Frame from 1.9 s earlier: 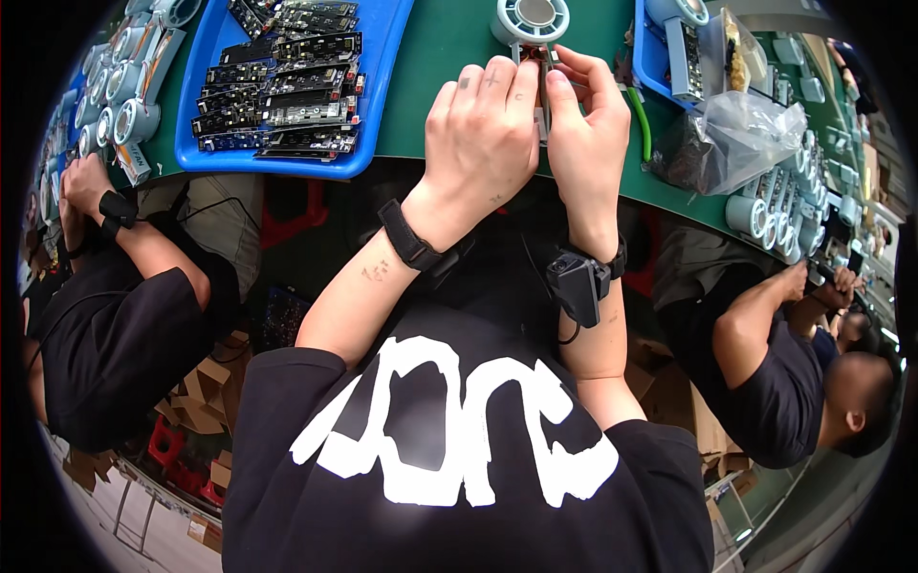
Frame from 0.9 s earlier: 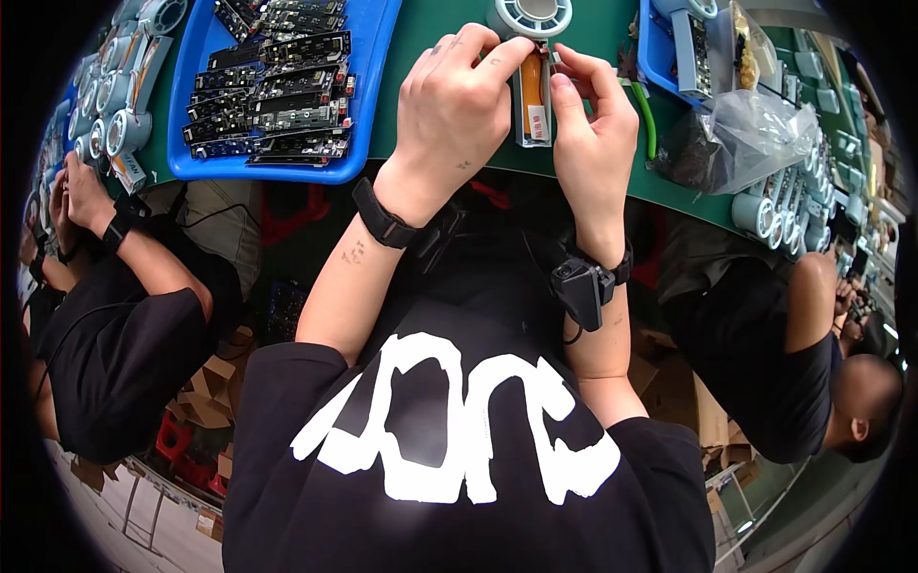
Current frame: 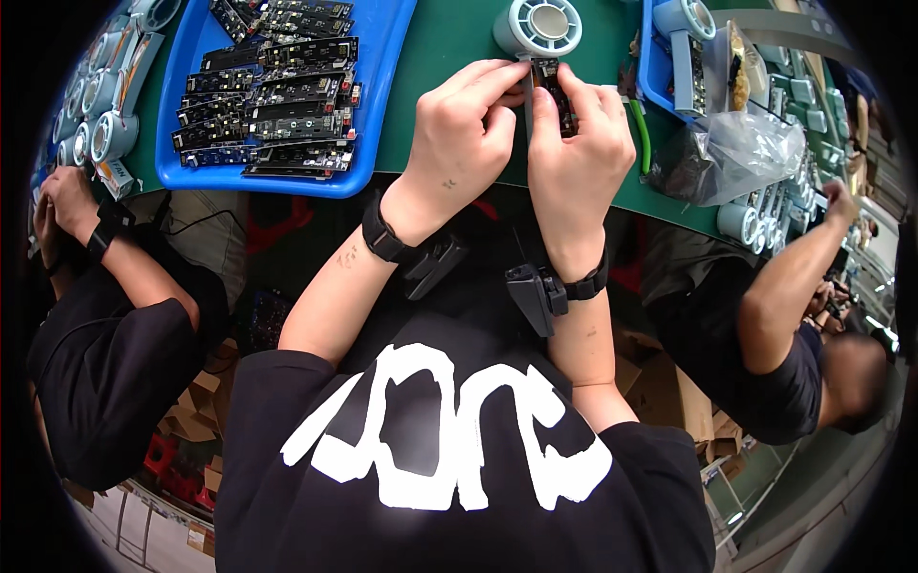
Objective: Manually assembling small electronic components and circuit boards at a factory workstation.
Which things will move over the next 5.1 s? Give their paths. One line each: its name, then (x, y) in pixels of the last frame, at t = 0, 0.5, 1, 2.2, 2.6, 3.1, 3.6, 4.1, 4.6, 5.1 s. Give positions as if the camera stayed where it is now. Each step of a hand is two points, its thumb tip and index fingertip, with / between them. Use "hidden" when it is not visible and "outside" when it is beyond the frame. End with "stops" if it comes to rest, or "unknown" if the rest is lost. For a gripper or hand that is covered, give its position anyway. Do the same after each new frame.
black circuit board: (556, 97) (555, 88) (544, 90) outside outside outside hidden hidden hidden hidden
light blue handheld fan housing: hidden outside outside outside outside (519, 54) stops
black circuit board: hidden hidden hidden hidden hidden (301, 56) (458, 205) (437, 149) (452, 86) (455, 92)
left hand: (495, 97)/(525, 63) (499, 105)/(527, 75) (474, 118)/(510, 99) (482, 91)/(505, 100) (488, 140)/(515, 138) (316, 67)/(321, 50) (424, 218)/(439, 201) (447, 163)/(465, 136) (441, 90)/(462, 57) (458, 102)/(462, 62)
right hand: (542, 90)/(561, 66) (549, 87)/(566, 75) (536, 107)/(571, 69) outside outside (571, 19)/outside (463, 212)/(465, 177) (521, 119)/(533, 90) (483, 88)/(486, 66) (481, 85)/(483, 69)

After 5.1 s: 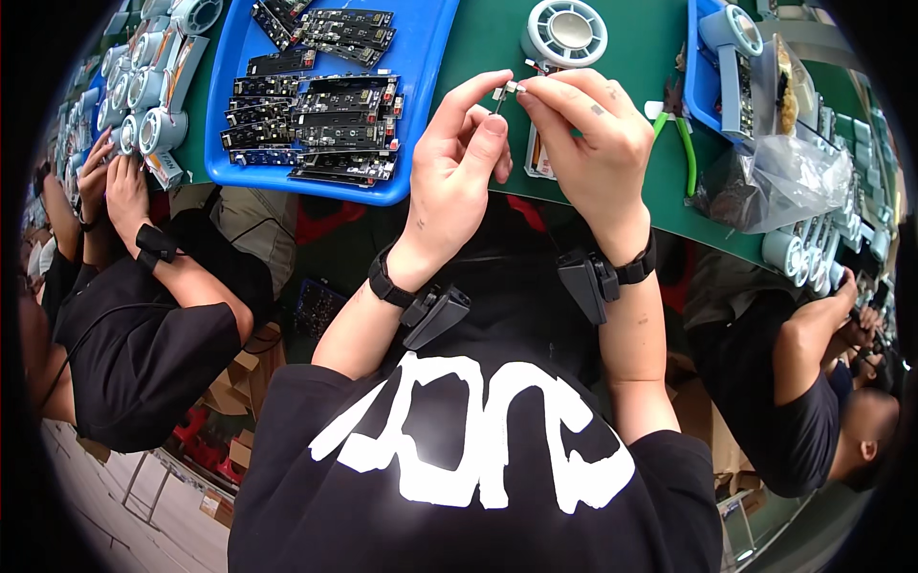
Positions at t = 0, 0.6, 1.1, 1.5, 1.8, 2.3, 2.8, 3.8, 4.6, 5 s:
black circuit board: (496, 106) (498, 102) (500, 101) (506, 108) (510, 116) (514, 116) (575, 175) (615, 141) stops
left hand: (498, 117)/(504, 75) (508, 118)/(504, 79) (507, 116)/(507, 80) (508, 122)/(519, 87) (510, 132)/(524, 96) (514, 131)/(518, 90) (525, 142)/(542, 116) (561, 116)/(576, 99) (580, 102)/(579, 89) (597, 110)/(598, 95)
right hand: (523, 99)/(524, 84) (523, 95)/(527, 84) (528, 98)/(532, 86) (534, 101)/(545, 84) (535, 113)/(544, 93) (554, 117)/(565, 84) (556, 171)/(576, 125) (616, 150)/(607, 108) (621, 142)/(608, 95) (616, 141)/(604, 101)

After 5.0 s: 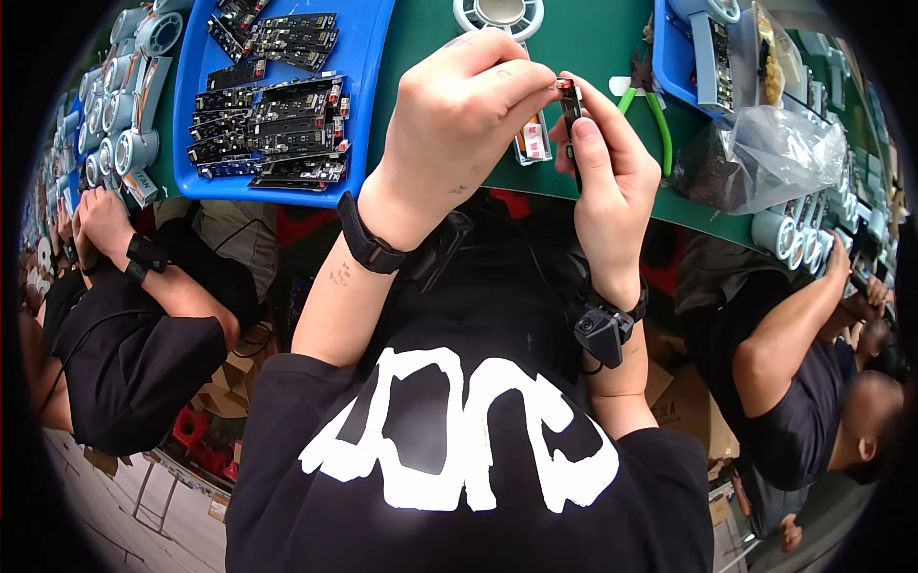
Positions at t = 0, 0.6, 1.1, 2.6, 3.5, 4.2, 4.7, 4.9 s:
black circuit board: (575, 123) (561, 105) (566, 126) (677, 139) (580, 133) (572, 99) (557, 105) (558, 102)
left hand: (550, 89)/(549, 72) (531, 86)/(531, 74) (529, 84)/(528, 70) (592, 105)/(584, 105) (417, 71)/(417, 44) (522, 82)/(521, 68) (526, 85)/(521, 77) (529, 85)/(524, 79)
right hand: (574, 120)/(561, 79) (560, 113)/(552, 70) (565, 110)/(548, 72) (666, 115)/(647, 96) (585, 112)/(560, 85) (568, 106)/(564, 68) (548, 117)/(548, 75) (551, 117)/(552, 77)

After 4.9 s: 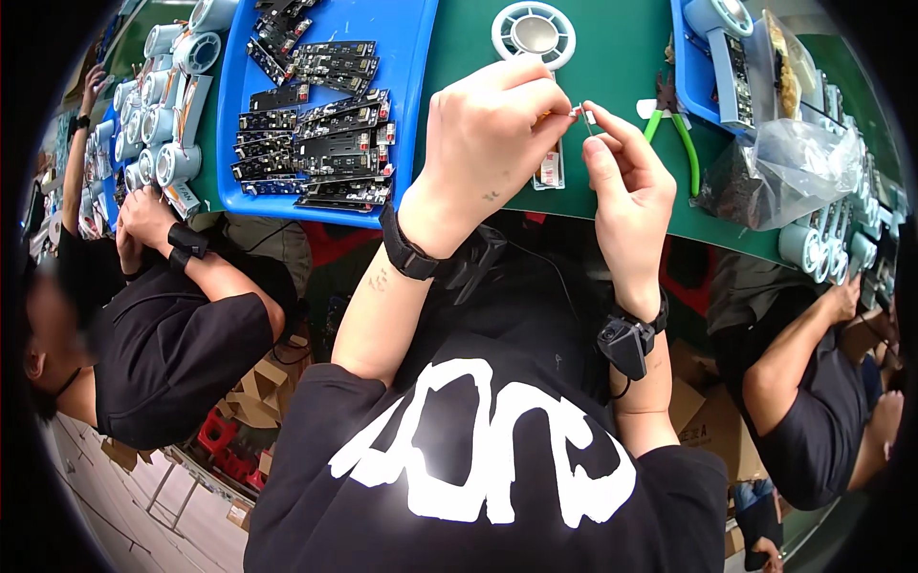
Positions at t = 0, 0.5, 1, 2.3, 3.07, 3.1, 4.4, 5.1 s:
left hand: (562, 113)/(557, 108) (576, 117)/(560, 115) (567, 127)/(562, 124) (615, 143)/(595, 142) (639, 168)/(617, 157) (626, 162)/(608, 158) (549, 135)/(556, 113) (545, 134)/(554, 121)
right hand: (584, 144)/(583, 105) (597, 144)/(602, 110) (602, 137)/(605, 104) (685, 162)/(679, 135) (712, 184)/(709, 166) (696, 180)/(695, 163) (589, 138)/(568, 112) (586, 143)/(563, 120)

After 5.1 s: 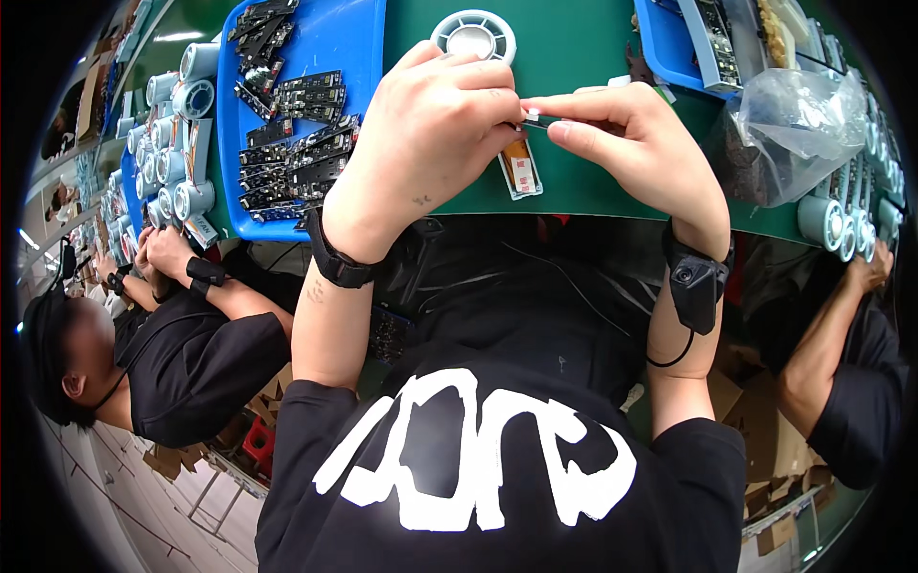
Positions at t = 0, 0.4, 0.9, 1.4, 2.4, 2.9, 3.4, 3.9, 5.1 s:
light blue handheld fan housing: (480, 52) (480, 52) (480, 52) (480, 52) (480, 52) (480, 52) (480, 52) (480, 52) (494, 87)
black circuit board: (541, 125) (539, 123) (521, 115) (514, 108) (499, 95) (550, 136) (570, 139) (553, 119) (516, 111)
left hand: (510, 131)/(513, 117) (509, 130)/(509, 115) (510, 126)/(507, 108) (506, 158)/(505, 136) (502, 156)/(506, 124) (512, 120)/(497, 103) (520, 110)/(509, 100) (512, 112)/(503, 112) (517, 158)/(516, 106)
right hand: (556, 133)/(530, 113) (552, 130)/(528, 106) (557, 130)/(527, 103) (566, 135)/(534, 120) (583, 157)/(550, 128) (573, 118)/(547, 96) (602, 112)/(585, 93) (592, 97)/(578, 77) (559, 120)/(552, 89)

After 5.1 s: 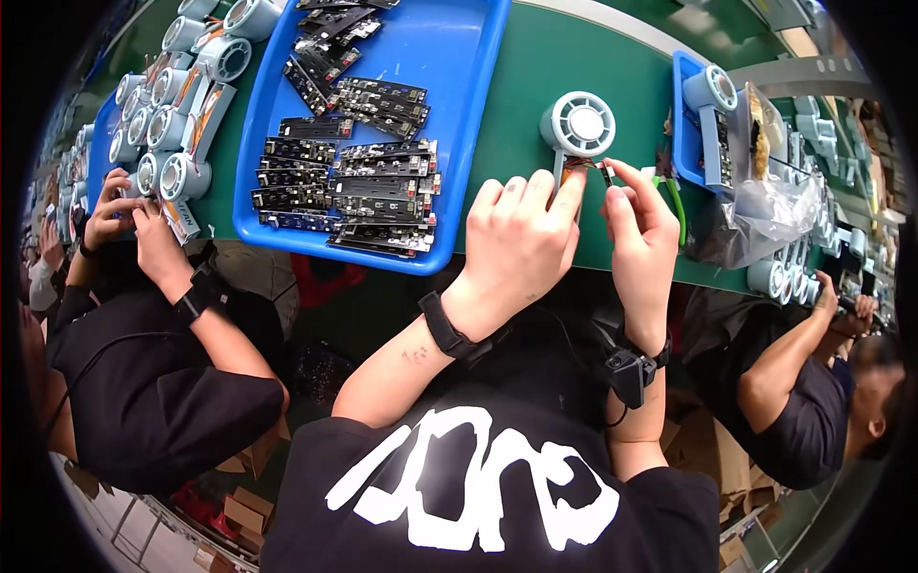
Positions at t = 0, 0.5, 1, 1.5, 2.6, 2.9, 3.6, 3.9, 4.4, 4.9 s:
light blue handheld fan housing: (575, 155) (571, 147) (579, 149) (553, 151) (578, 158) (591, 126) outside outside stops
black circuit board: (611, 183) (582, 187) (519, 262) (608, 211) (514, 184) (503, 142) outside outside outside hidden
light blue handheld fan housing: hidden hidden outside outside outside outside outside outside (148, 26) (564, 99)
left hand: (562, 215)/(574, 172) (554, 196)/(570, 161) (570, 195)/(574, 165) (544, 213)/(552, 159) (564, 231)/(571, 196) (573, 221)/(580, 198) (581, 224)/(566, 235) (593, 237)/(565, 252) (596, 237)/(569, 253) (550, 311)/(545, 304)
right hand: (606, 191)/(601, 164) (596, 191)/(599, 156) (599, 187)/(602, 157) (573, 178)/(585, 153) (578, 196)/(606, 150) (589, 156)/(616, 113) outside outside outside (653, 130)/(606, 80)

